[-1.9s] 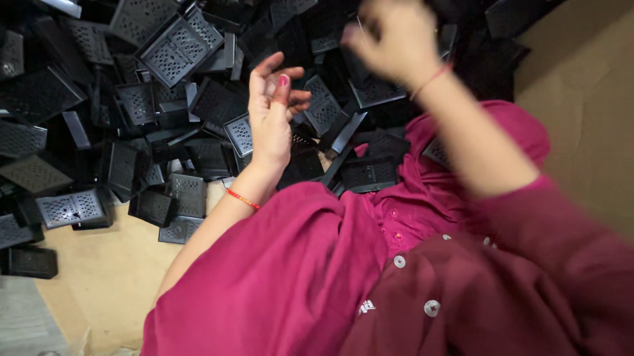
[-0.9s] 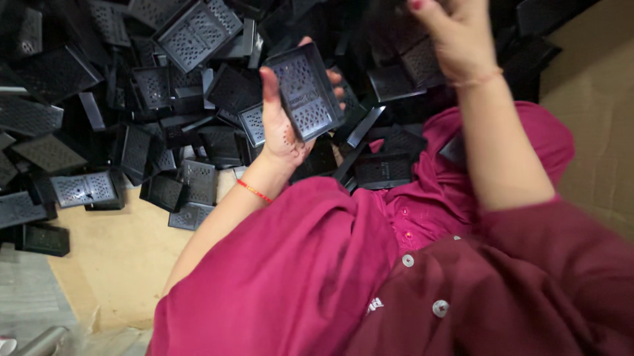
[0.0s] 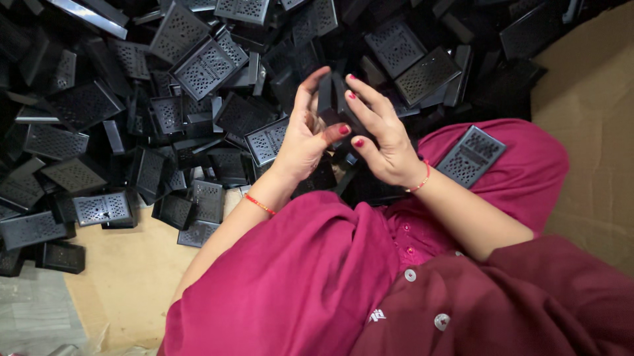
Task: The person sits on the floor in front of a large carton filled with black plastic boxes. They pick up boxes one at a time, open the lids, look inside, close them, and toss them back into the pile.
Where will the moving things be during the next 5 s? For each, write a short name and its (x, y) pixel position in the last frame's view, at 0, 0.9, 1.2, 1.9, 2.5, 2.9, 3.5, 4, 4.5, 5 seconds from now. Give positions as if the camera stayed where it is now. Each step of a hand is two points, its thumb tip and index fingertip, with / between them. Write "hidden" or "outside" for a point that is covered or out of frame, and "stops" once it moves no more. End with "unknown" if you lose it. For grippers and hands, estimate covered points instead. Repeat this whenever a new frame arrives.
black perforated plastic box half: (326, 101) (328, 103) (328, 103) (318, 121) (337, 125) hidden hidden hidden hidden hidden
black perforated plastic box lid: (341, 101) (341, 103) (340, 103) (326, 106) (338, 110) hidden hidden hidden hidden hidden
black plastic box half with lettering: hidden hidden hidden hidden hidden hidden hidden (390, 47) (311, 105) (283, 109)
black perforated plastic box lid: (427, 76) (427, 76) (427, 76) (427, 76) (427, 76) (427, 76) (427, 76) (427, 76) (427, 76) (422, 64)
left hand: (349, 131)/(326, 69) (348, 139)/(327, 70) (345, 139)/(328, 76) (281, 103)/(316, 71) (306, 116)/(321, 106) (288, 102)/(305, 79) (274, 94)/(278, 76) (310, 101)/(290, 77) (332, 120)/(304, 79) (255, 104)/(300, 97)
right hand: (354, 137)/(349, 93) (360, 134)/(347, 103) (358, 134)/(344, 104) (355, 135)/(363, 110) (365, 140)/(367, 106) unknown

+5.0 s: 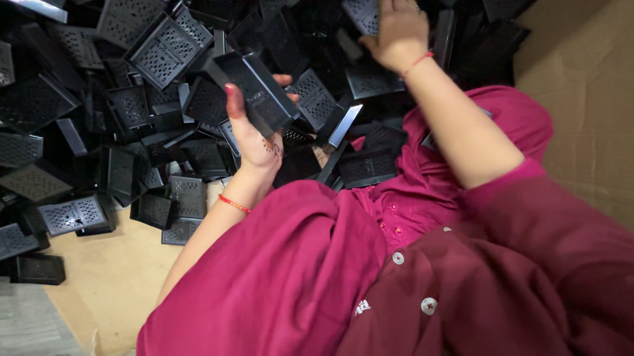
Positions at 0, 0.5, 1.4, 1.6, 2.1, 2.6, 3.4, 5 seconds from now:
black plastic box half with lettering: (256, 92) (260, 96) (307, 105) (317, 86) (307, 90) (305, 91) (304, 105) hidden
black perforated plastic box lid: (402, 32) (396, 20) (339, 78) (345, 81) (332, 92) (324, 94) (323, 113) hidden
left hand: (223, 89)/(273, 78) (229, 85)/(262, 58) (308, 97)/(294, 46) (334, 112)/(307, 41) (326, 115)/(301, 51) (325, 122)/(308, 60) (319, 119)/(307, 61) (232, 90)/(231, 59)
right hand: (366, 41)/outside (406, 29)/(406, 17) (346, 87)/(346, 47) (339, 105)/(336, 60) (340, 120)/(325, 80) (336, 122)/(320, 89) (315, 157)/(310, 87) unknown

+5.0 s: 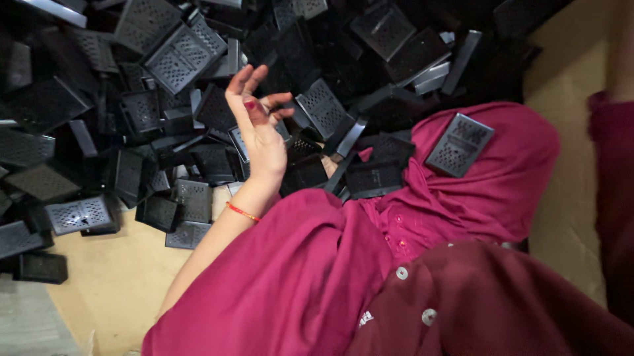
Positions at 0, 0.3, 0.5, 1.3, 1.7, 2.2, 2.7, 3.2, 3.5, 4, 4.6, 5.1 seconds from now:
black perforated plastic box half: hidden hidden hidden (323, 116) (301, 114) (295, 115) (291, 102) (289, 112) stops
left hand: (247, 101)/(246, 69) (247, 100)/(246, 69) (249, 94)/(250, 66) (293, 98)/(327, 98) (277, 96)/(293, 68) (264, 94)/(285, 69) (250, 84)/(282, 58) (247, 94)/(283, 60) (255, 93)/(288, 67) (254, 94)/(284, 68) stops

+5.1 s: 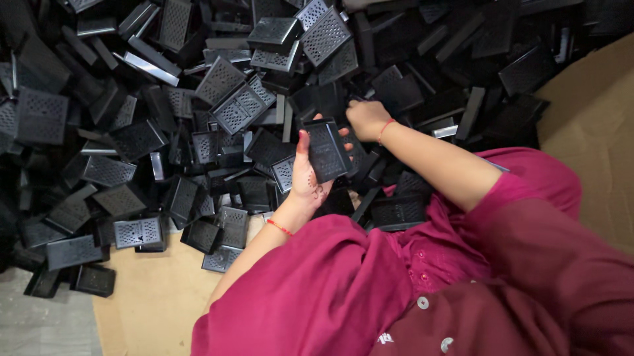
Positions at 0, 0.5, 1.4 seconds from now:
black perforated plastic box half: (326, 149) (325, 143) (331, 125)
black plastic box lid: hidden (378, 80) (358, 143)
left hand: (300, 132)/(320, 115) (300, 127)/(316, 110) (337, 146)/(326, 96)
right hand: (357, 123)/(354, 118) (389, 75)/(395, 65) (371, 148)/(362, 117)

